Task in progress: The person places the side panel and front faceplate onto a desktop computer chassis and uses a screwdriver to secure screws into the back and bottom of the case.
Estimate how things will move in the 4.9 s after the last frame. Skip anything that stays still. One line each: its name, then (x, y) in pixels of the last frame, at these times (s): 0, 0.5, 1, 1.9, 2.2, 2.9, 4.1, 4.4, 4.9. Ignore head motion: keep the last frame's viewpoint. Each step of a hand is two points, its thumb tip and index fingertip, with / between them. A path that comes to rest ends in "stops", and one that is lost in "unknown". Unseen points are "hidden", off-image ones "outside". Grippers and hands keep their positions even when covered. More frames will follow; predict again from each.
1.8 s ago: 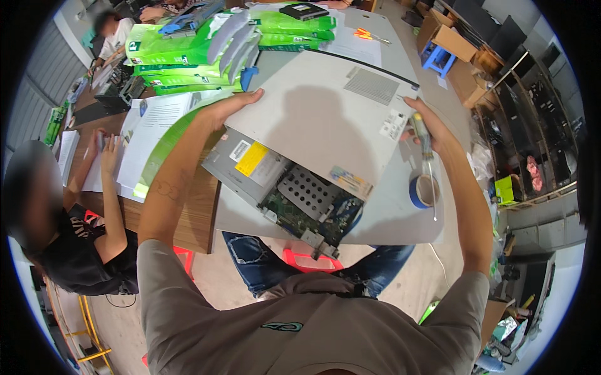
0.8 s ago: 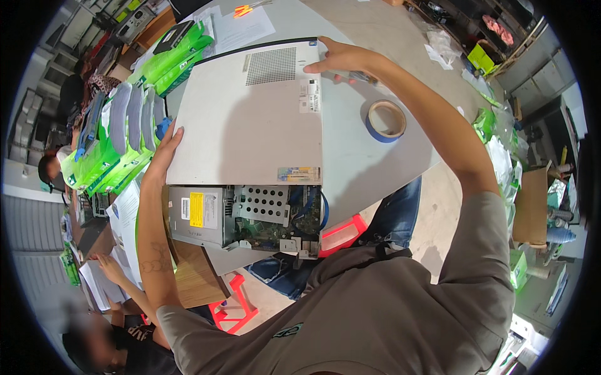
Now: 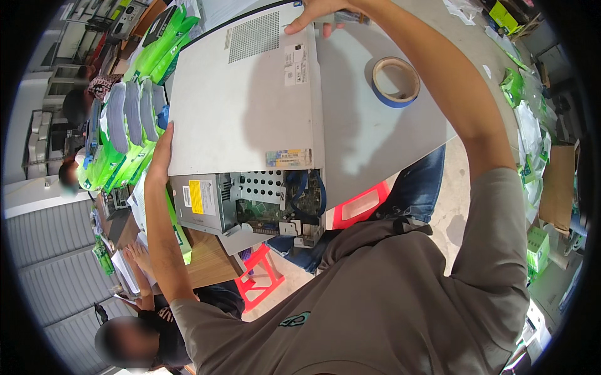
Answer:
white computer case cover: (246, 98) (247, 98) (253, 102) (272, 85) (275, 83) (294, 47) (265, 87) (258, 88) (253, 93)
desktop computer chassis: (246, 202) (246, 202) (246, 202) (240, 195) (233, 198) (214, 204) stops
long screwdriver: (355, 16) (332, 3) outside hidden hidden hidden hidden hidden hidden
left hand: (171, 124)/(178, 129) (173, 98)/(182, 105) (174, 173)/(167, 160) (211, 228)/(197, 223) (213, 226)/(199, 221) (233, 230)/(211, 223) (260, 161)/(270, 160) (260, 161)/(268, 155) (262, 160)/(272, 154)
right hand: (289, 31)/(302, 1) (282, 6)/(301, 5) (291, 11)/(310, 3) (241, 18)/(262, 0) (238, 16)/outside (238, 7)/outside (239, 9)/outside (238, 8)/outside (235, 11)/(251, 1)

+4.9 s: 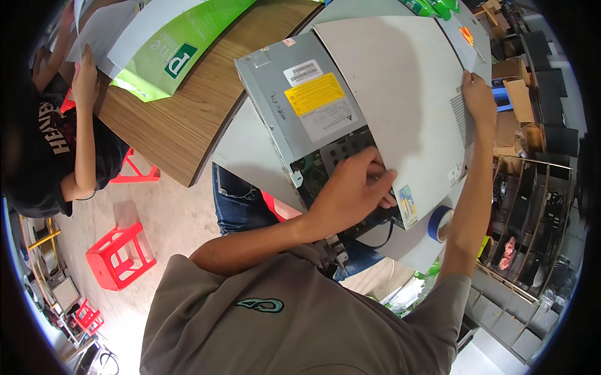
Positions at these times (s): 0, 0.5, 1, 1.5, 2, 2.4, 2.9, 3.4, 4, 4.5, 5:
white computer case cover: (408, 108) (415, 103) (453, 114) (457, 113) (423, 108) (428, 105) (443, 96) (470, 94) (417, 129) (425, 133) (435, 136)
desktop computer chassis: (329, 141) (331, 139) (324, 142) (331, 148) (313, 188) stops
left hand: (394, 174)/(392, 172) (243, 59)/(243, 54) (289, 178)/(275, 152) (284, 176)/(282, 157) (384, 226)/(391, 167) (423, 219)/(411, 173) (446, 237)/(427, 179) (448, 262)/(424, 174) (359, 275)/(371, 204) (381, 287)/(400, 232) (387, 281)/(401, 229)
right hand: (467, 70)/(470, 78) (465, 70)/(469, 78) (468, 67)/(474, 75) (471, 66)/(476, 78) (473, 65)/(477, 72) (478, 68)/(480, 72) (473, 69)/(476, 73) (504, 70)/(508, 74) (488, 71)/(496, 78) (487, 76)/(495, 81) (495, 74)/(502, 81)

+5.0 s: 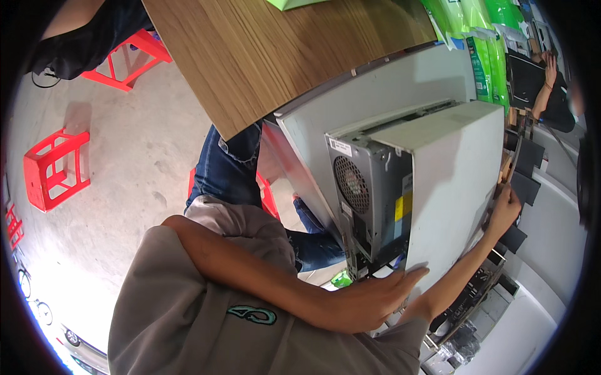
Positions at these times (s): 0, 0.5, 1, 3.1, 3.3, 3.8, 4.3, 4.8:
white computer case cover: (454, 202) (464, 200) (443, 182) (414, 184) (419, 199) (421, 214) (428, 226) (429, 223)
long screwdriver: hidden hidden hidden (508, 220) hidden hidden hidden (351, 305)
left hand: (392, 303)/(423, 268) (391, 309)/(425, 275) (384, 293)/(413, 260) (390, 273)/(418, 255) (384, 274)/(407, 251) (392, 273)/(407, 237) (393, 270)/(411, 224) (395, 273)/(417, 227)
right hand: (508, 182)/(506, 186) (521, 186)/(518, 189) (511, 173)/(508, 177) (509, 171)/(509, 174) (504, 184)/(501, 187) (485, 172)/(480, 168) unknown

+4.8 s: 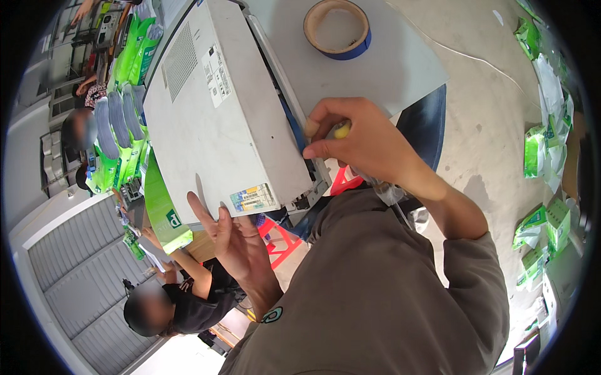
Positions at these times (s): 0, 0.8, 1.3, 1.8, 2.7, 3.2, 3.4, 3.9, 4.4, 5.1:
white computer case cover: (211, 122) (213, 121) (210, 127) (218, 135) (217, 166) (214, 162) (189, 179) (213, 153) (223, 164) (216, 180)
long screwdriver: (387, 192) (362, 163) (363, 170) (387, 148) (333, 179) (336, 192) (336, 167) (210, 26) hidden hidden
blue flat cable: (299, 134) (294, 125) (289, 118) hidden hidden hidden hidden hidden hidden hidden
left hand: (224, 213)/(197, 191) (223, 214)/(197, 189) (223, 213)/(198, 188) (235, 202)/(212, 181) (193, 170)/(164, 150) (213, 169)/(181, 137) (208, 189)/(185, 157) (193, 232)/(194, 199) (192, 231)/(189, 196) (258, 204)/(214, 195)
right hand: (312, 153)/(318, 143) (308, 137)/(299, 106) (298, 132)/(284, 109) (318, 125)/(313, 105) (274, 119)/(293, 97) (270, 122)/(299, 115) (260, 107)/(273, 84) (169, 61)/(172, 51) (169, 68)/(168, 59) unknown

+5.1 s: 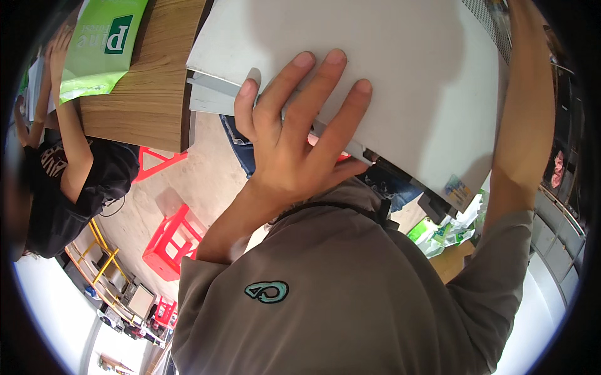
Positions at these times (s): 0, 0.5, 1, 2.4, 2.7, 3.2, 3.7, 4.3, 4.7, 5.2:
white computer case cover: (362, 66) (357, 71) (371, 51) (366, 44) (368, 48) (352, 18) (372, 32) (405, 31) (420, 16) (420, 16)
desktop computer chassis: (366, 157) (366, 157) (366, 157) (366, 157) (366, 157) (366, 157) (318, 93) (337, 118) (391, 78) (391, 78)
long screwdriver: hidden hidden (493, 8) (504, 33) (512, 59) (507, 84) (515, 86) (564, 195) (518, 240) (460, 210)
blue tape roll: (504, 127) (504, 127) (504, 127) (504, 127) (504, 127) (504, 127) (504, 127) (504, 127) (504, 127) (513, 138)
left hand: (376, 152)/(355, 84) (382, 152)/(372, 103) (349, 165)/(340, 102) (158, 115)/(187, 43) (262, 122)/(287, 56) (422, 252)/(427, 200) (459, 216)/(459, 205) (462, 208)/(461, 199) (501, 172)/(506, 165) (497, 150)/(504, 148)

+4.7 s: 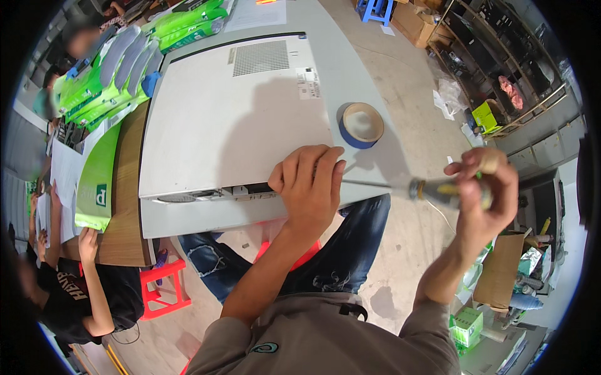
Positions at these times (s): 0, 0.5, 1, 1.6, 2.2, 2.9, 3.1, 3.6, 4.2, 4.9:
long screwdriver: (413, 189) (401, 226) (431, 212) (413, 241) (361, 274) (352, 279) (341, 283) (342, 280) (349, 290) (329, 293)
blue tape roll: (361, 125) (369, 125) (357, 92) (344, 98) hidden hidden hidden hidden hidden hidden
small metal screw: hidden hidden (358, 142) (340, 180) (249, 243) hidden hidden hidden hidden hidden
left hand: (338, 163)/(337, 153) (357, 149)/(366, 141) (347, 106)/(354, 96) (313, 209)/(319, 189) (239, 241)/(254, 235) (228, 261)/(230, 249) (228, 262)/(229, 251) (227, 262)/(224, 251) (225, 267)/(223, 251) (229, 242)/(232, 227)
right hand: (458, 179)/(476, 155) (415, 253)/(420, 227) (437, 236)/(444, 219) (425, 265)/(433, 243) (378, 299)/(382, 274) (363, 305)/(372, 280) (355, 306)/(361, 284) (357, 293)/(363, 271) (361, 314)/(370, 296) (335, 323)/(343, 289)

